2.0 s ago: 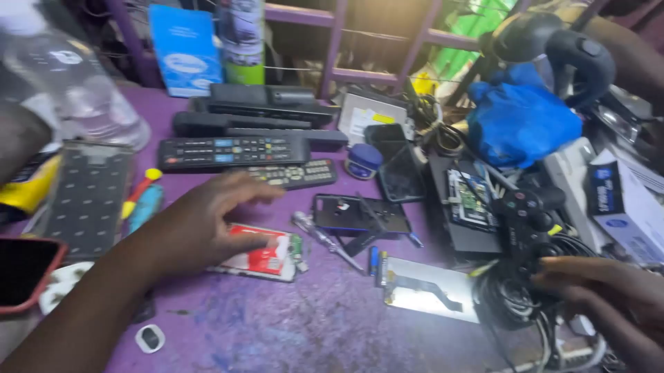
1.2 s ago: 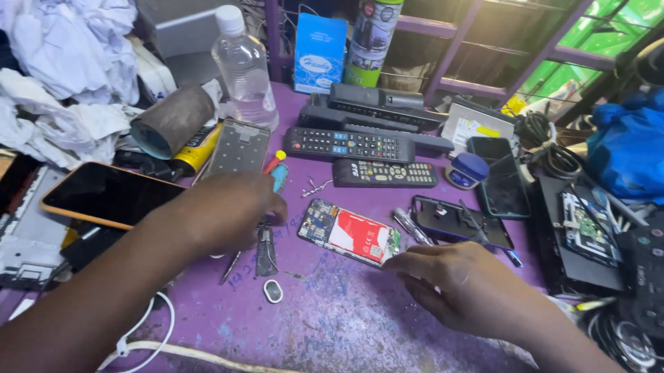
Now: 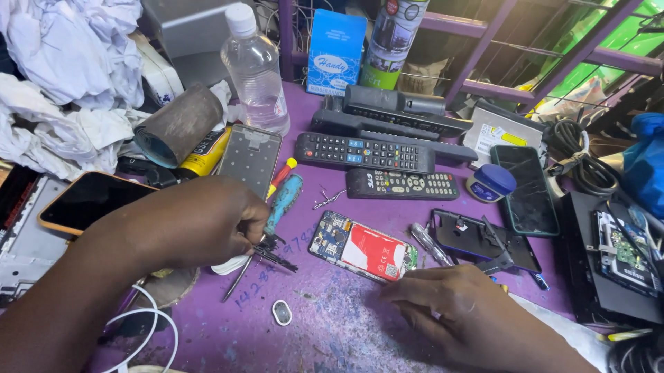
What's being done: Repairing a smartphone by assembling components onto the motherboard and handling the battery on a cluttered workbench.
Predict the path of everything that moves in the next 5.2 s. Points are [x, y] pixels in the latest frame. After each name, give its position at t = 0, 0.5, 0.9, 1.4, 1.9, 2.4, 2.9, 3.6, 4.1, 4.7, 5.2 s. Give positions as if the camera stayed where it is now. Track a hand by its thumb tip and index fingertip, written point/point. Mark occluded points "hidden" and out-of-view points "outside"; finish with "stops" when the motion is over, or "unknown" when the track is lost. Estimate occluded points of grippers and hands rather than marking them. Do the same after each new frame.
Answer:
black plastic phone speaker bracket: [278, 264] [278, 264] [278, 264] [278, 264] [278, 264] [278, 264] [276, 264] [273, 264] [386, 250] [400, 243] [396, 247]
black plastic phone speaker module: [274, 257] [284, 263] [275, 235] [331, 240] [345, 235] [296, 203] [300, 222] stops
left hand: [240, 244]/[238, 255] [257, 257]/[259, 268] [230, 233]/[234, 242] [323, 241]/[314, 240] [343, 247]/[350, 233] [289, 212]/[289, 206] [286, 261]/[267, 255] [280, 277]/[255, 278] [382, 252]/[393, 257] [400, 228]/[406, 222] [397, 224]/[407, 217]
right hand: [397, 306]/[376, 302] [298, 253]/[284, 252] [282, 247]/[276, 242] [345, 242]/[339, 235] [363, 235]/[363, 237] [422, 261]/[404, 265] [396, 280]/[391, 284] [410, 267]/[407, 277] [409, 249]/[401, 242] [417, 250]/[411, 262] [415, 256]/[409, 265]

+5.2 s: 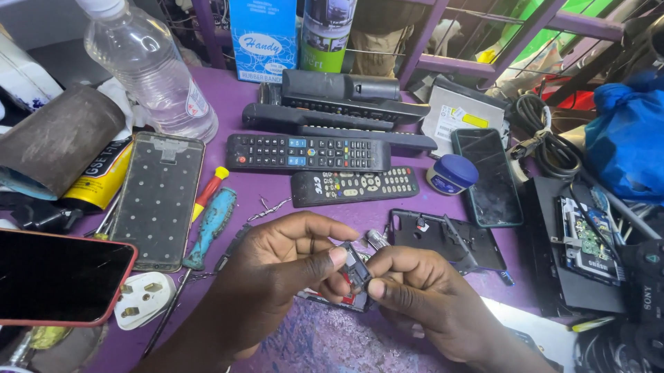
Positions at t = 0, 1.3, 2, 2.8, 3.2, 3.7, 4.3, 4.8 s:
black plastic phone speaker bracket: [353, 266] [360, 259] [356, 257] [364, 269] [367, 266] [360, 268] [355, 267] [356, 275]
thin metal needle: hidden hidden [398, 262] [405, 275] [395, 267] [379, 269] hidden hidden
left hand: [344, 256]/[358, 240] [368, 279]/[371, 260] [360, 271]/[361, 272] [366, 285]/[363, 278] [366, 283]/[365, 286] [360, 279]/[363, 278] [359, 278]/[360, 272] [357, 287]/[352, 289]
right hand: [370, 288]/[365, 296] [367, 279]/[364, 287] [405, 267]/[401, 266] [393, 279]/[396, 279] [390, 274]/[391, 273] [390, 273]/[389, 282] [386, 273]/[385, 278] [385, 277]/[388, 284]

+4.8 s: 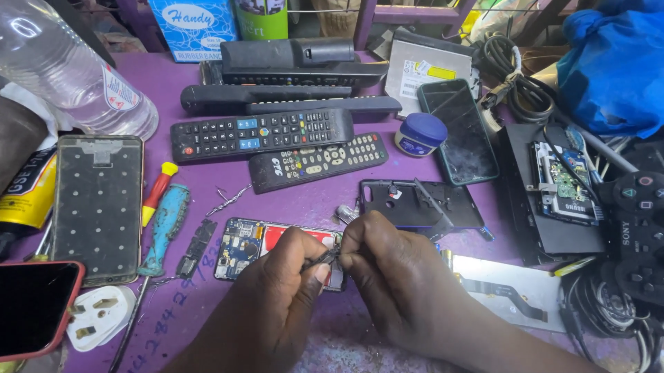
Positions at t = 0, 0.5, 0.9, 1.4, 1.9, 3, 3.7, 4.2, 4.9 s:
black plastic phone speaker bracket: [323, 258] [324, 255] [321, 250] [322, 252] [324, 255] [315, 266] [318, 279] [316, 287] [317, 293]
thin metal needle: hidden [350, 252] [345, 248] [345, 255] hidden [349, 265] [331, 280] [330, 289] [332, 297]
left hand: [323, 271]/[321, 273] [322, 265]/[321, 274] [318, 256]/[327, 269] [323, 261]/[332, 260] [327, 263]/[335, 250] [330, 272]/[310, 278] [331, 289]/[315, 283] [330, 298]/[306, 298] [326, 307]/[311, 304]
right hand: [347, 258]/[352, 265] [345, 259]/[353, 262] [354, 256]/[357, 261] [352, 267]/[363, 265] [351, 265]/[357, 265] [333, 268]/[347, 274] [337, 282]/[350, 292] [333, 294]/[348, 304] [335, 302]/[350, 312]

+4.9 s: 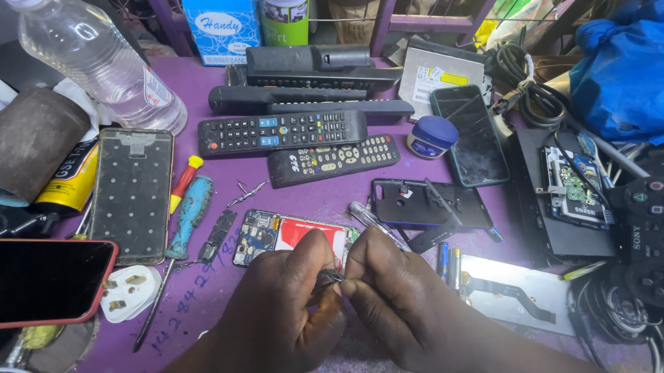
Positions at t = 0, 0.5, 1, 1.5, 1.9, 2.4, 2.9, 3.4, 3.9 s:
black plastic phone speaker bracket: [328, 277] [328, 279] [327, 266] [232, 276] [143, 285] [159, 304] [174, 319] [186, 332] [186, 332]
black plastic phone speaker module: [218, 235] [218, 235] [218, 235] [218, 235] [218, 235] [218, 235] [218, 235] [217, 230] [304, 229]
thin metal needle: [341, 280] [342, 282] [334, 273] [326, 264] hidden hidden hidden hidden hidden
left hand: [335, 290]/[322, 287] [336, 292]/[319, 291] [338, 274]/[315, 280] [243, 191]/[241, 210] [181, 282]/[185, 268] [200, 307]/[194, 314] [187, 249]/[199, 244] [221, 244]/[191, 238] [290, 247]/[293, 240]
right hand: [344, 284]/[358, 296] [347, 290]/[359, 294] [349, 277]/[354, 281] [339, 277]/[318, 269] [315, 324]/[272, 318] [302, 365]/[251, 361] [305, 338]/[310, 345] [305, 340]/[325, 347] [321, 306]/[347, 307]

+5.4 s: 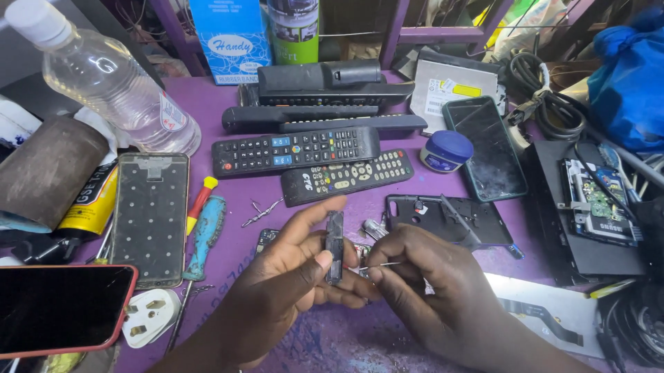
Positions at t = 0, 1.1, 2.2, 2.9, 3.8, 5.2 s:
black plastic phone speaker module: [334, 247] [343, 248] [344, 249] [344, 250] [316, 243] [330, 271]
thin metal needle: [378, 266] [382, 282] [391, 285] [390, 284] [385, 252] [385, 262]
left hand: [329, 257]/[348, 201] [335, 263]/[346, 210] [343, 267]/[340, 215] [343, 268]/[332, 216] [314, 235]/[316, 232] [336, 259]/[336, 287]
right hand: [373, 273]/[375, 273] [367, 283]/[365, 290] [379, 285]/[374, 289] [377, 284]/[375, 290] [374, 257]/[377, 255] [373, 276]/[365, 270]

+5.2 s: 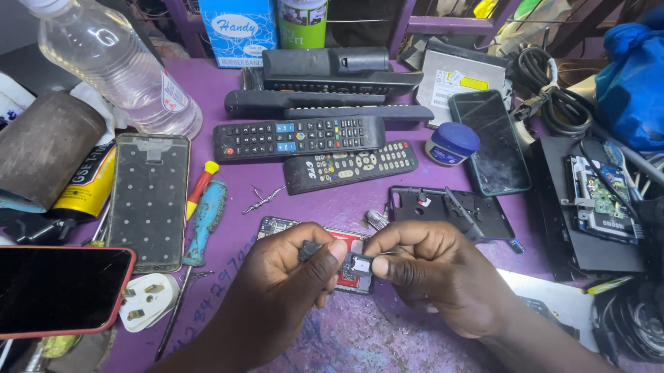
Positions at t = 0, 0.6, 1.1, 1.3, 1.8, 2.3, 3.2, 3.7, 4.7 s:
black plastic phone speaker module: [337, 259] [330, 245] [340, 250] [342, 253] [346, 260] [348, 255] stops
thin metal needle: [388, 253] [389, 249] [384, 259] [385, 260] [367, 261] [365, 259] [369, 262] [366, 260] [361, 258]
left hand: [339, 248]/[338, 277] [331, 237]/[332, 273] [339, 246]/[352, 268] [343, 249]/[355, 269] [349, 262]/[357, 268] [336, 250]/[353, 291] [345, 258]/[359, 276] [352, 267]/[359, 278] [334, 255]/[354, 290]
right hand: [376, 266]/[367, 261] [386, 253]/[389, 264] [376, 268]/[384, 272] [375, 269]/[381, 272] [373, 267]/[382, 274] [376, 266]/[382, 274] [376, 266]/[387, 275] [371, 269]/[387, 275] [369, 265]/[373, 277]

